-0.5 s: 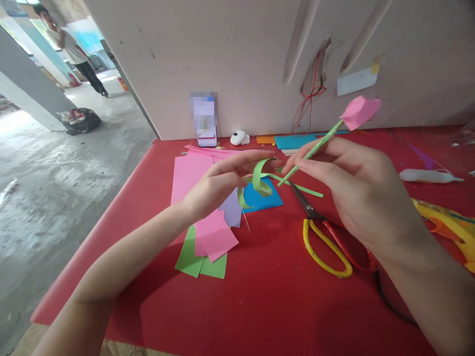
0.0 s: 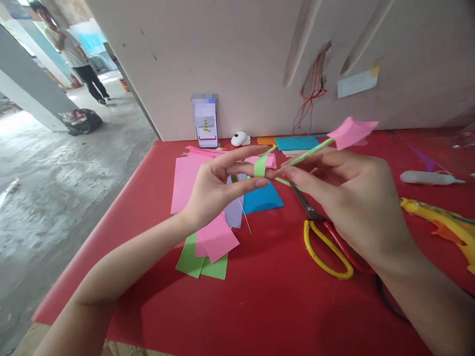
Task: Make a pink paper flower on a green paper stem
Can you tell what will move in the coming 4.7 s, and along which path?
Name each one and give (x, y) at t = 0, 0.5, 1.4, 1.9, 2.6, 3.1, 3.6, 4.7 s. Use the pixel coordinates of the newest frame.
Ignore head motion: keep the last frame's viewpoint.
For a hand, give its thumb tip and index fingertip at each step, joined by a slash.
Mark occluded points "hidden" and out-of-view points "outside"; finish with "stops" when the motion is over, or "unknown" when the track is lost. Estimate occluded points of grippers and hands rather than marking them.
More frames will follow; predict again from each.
pink paper flower on green stem: (347, 134) (343, 146) (303, 179) (265, 143) (291, 160) (288, 160) (284, 161) (280, 163)
curled green paper strip: (260, 168) (270, 177) (250, 233) (249, 213) (264, 238) (264, 235) (264, 237) (265, 231)
left hand: (270, 181)/(268, 149) (279, 196)/(270, 192) (278, 196)/(273, 189) (259, 165)/(259, 170) (279, 184)/(277, 183) (274, 179)/(271, 185) (274, 179)/(268, 187) (272, 174)/(274, 182)
right hand: (283, 164)/(282, 172) (276, 171)/(274, 178) (258, 202)/(263, 208) (266, 196)/(258, 202) (273, 173)/(278, 179) (275, 175)/(274, 176) (275, 176)/(277, 178) (277, 178)/(277, 184)

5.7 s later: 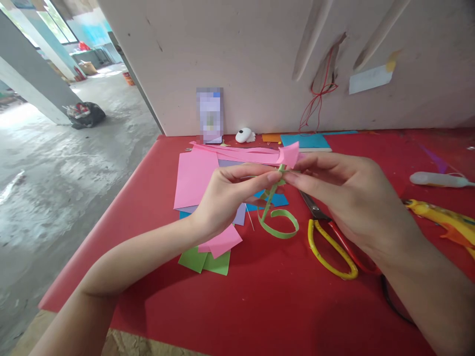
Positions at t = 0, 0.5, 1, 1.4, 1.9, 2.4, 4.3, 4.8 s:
pink paper flower on green stem: (289, 156) (289, 155) (288, 154) (285, 151) (280, 145) (283, 143) (280, 170) (270, 151)
curled green paper strip: (275, 225) (273, 222) (271, 228) (272, 225) (275, 215) (274, 213) (288, 196) (288, 196)
left hand: (284, 172)/(287, 176) (282, 169)/(286, 177) (278, 171)/(281, 180) (277, 167)/(279, 176) (275, 166)/(276, 167) (274, 164)/(275, 164) (260, 158)/(267, 168) (266, 164)/(268, 177)
right hand: (280, 172)/(280, 176) (279, 170)/(282, 176) (284, 169)/(285, 178) (285, 166)/(286, 174) (283, 168)/(289, 179) (261, 183)/(260, 190) outside unknown

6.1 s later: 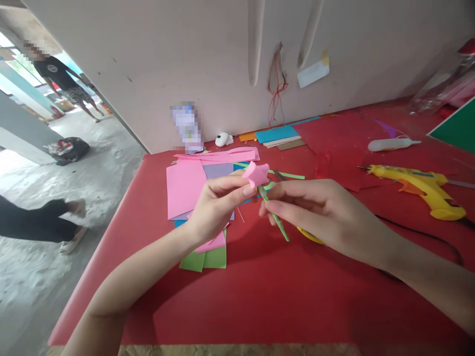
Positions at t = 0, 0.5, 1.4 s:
yellow hot glue gun: (419, 185) (419, 185) (425, 176)
right hand: (261, 202)/(264, 220) (263, 204)/(275, 226) (412, 179)/(416, 183)

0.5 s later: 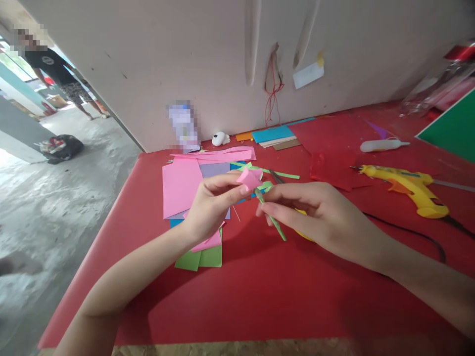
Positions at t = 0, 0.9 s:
yellow hot glue gun: (407, 184) (413, 176)
right hand: (258, 202)/(269, 224) (401, 179)/(404, 183)

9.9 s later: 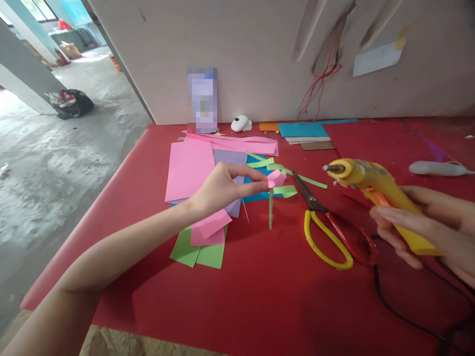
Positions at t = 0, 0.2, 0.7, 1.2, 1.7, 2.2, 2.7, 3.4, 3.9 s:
pink paper flower on green stem: (275, 180) (273, 176) (245, 143) (256, 153) (267, 167) (279, 174) (282, 165) stops
curled green paper strip: (284, 189) (284, 189) (284, 189) (279, 184) (279, 198) hidden hidden hidden (293, 237)
left hand: (272, 184)/(271, 189) (271, 182)/(267, 186) (246, 150)/(242, 158) (256, 162)/(252, 166) (271, 175)/(266, 179) (274, 185)/(269, 183) (274, 175)/(274, 179) (273, 174)/(281, 181) (278, 179)/(282, 179)

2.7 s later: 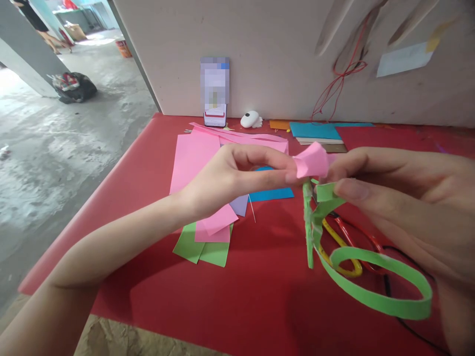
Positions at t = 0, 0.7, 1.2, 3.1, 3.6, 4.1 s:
pink paper flower on green stem: (311, 164) (314, 164) (312, 161) (304, 149) (302, 146) (300, 150)
left hand: (300, 175)/(298, 179) (298, 174)/(310, 182) (305, 180)/(311, 180) (305, 173)/(296, 167) (299, 168)/(293, 167) (301, 163)/(300, 175)
right hand: (318, 177)/(316, 191) (299, 178)/(300, 188) (303, 176)/(303, 187) unknown

